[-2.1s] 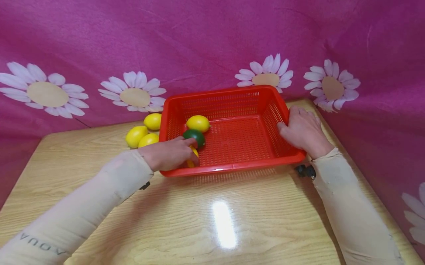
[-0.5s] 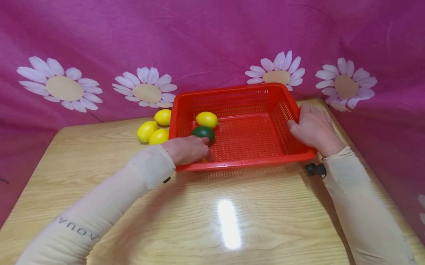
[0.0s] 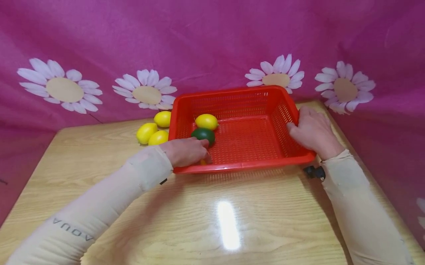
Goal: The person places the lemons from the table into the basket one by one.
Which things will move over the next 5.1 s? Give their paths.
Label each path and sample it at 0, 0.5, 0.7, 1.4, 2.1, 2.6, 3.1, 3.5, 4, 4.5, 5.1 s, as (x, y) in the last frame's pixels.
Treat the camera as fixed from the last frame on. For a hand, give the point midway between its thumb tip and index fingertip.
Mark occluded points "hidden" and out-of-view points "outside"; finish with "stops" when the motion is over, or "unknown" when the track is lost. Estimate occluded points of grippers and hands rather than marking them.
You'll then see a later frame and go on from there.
left hand: (206, 170) (203, 168) (202, 169) (198, 166) (196, 164) (194, 161) (194, 156) (188, 149) (180, 144) (170, 140) (164, 149)

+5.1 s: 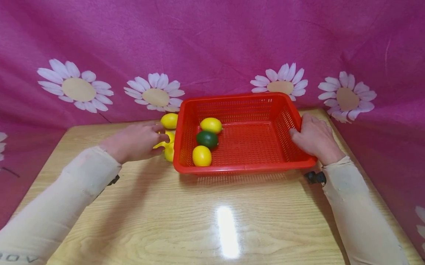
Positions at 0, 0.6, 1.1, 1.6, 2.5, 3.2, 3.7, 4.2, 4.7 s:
left hand: (170, 149) (173, 156) (181, 155) (183, 157) unknown

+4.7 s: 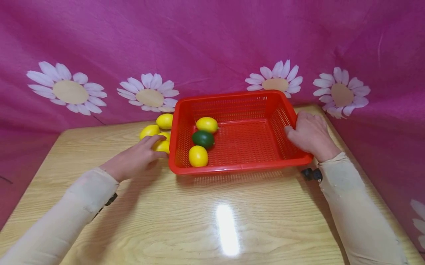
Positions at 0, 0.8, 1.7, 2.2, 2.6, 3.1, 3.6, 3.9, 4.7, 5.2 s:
yellow lemon: (161, 148) (154, 136) (166, 125) (178, 126) (184, 125) (193, 125) (201, 128) (207, 130) (220, 139) (225, 144)
left hand: (169, 160) (159, 149) (172, 140) (184, 142) (189, 140) (199, 141) (207, 145) (211, 145) (222, 153) (228, 156)

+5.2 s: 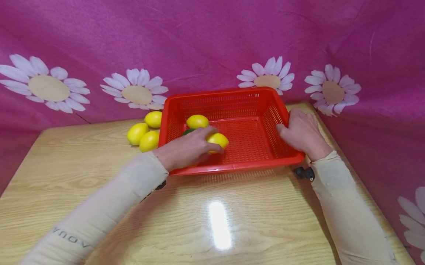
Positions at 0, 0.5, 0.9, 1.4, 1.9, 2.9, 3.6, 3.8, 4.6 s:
yellow lemon: (216, 143) (219, 143) (219, 144) (219, 150) (217, 152) (218, 154) stops
left hand: (220, 156) (222, 157) (222, 157) (223, 162) (222, 165) (221, 166) (221, 166) (222, 165) (225, 161)

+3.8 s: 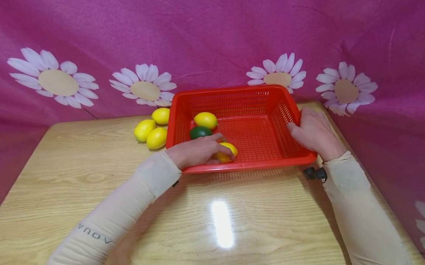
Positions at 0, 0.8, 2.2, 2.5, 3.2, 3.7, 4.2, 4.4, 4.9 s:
left hand: (230, 164) (233, 160) (232, 152) (228, 147) (199, 135) (183, 132) (170, 130) (166, 130) (165, 138)

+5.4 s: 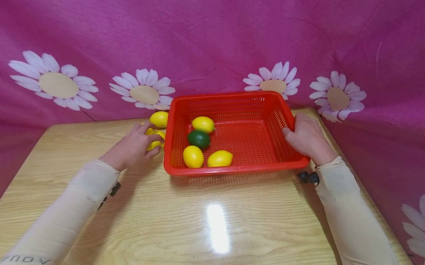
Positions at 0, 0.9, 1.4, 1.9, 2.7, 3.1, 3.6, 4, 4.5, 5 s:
yellow lemon: (155, 141) (155, 141) (155, 141) (155, 141) (159, 138) (158, 136) (155, 133) (152, 128) (147, 122) (146, 113)
left hand: (167, 146) (171, 148) (173, 147) (172, 146) (171, 145) (169, 144) (165, 144) (162, 141) (158, 134) (157, 127)

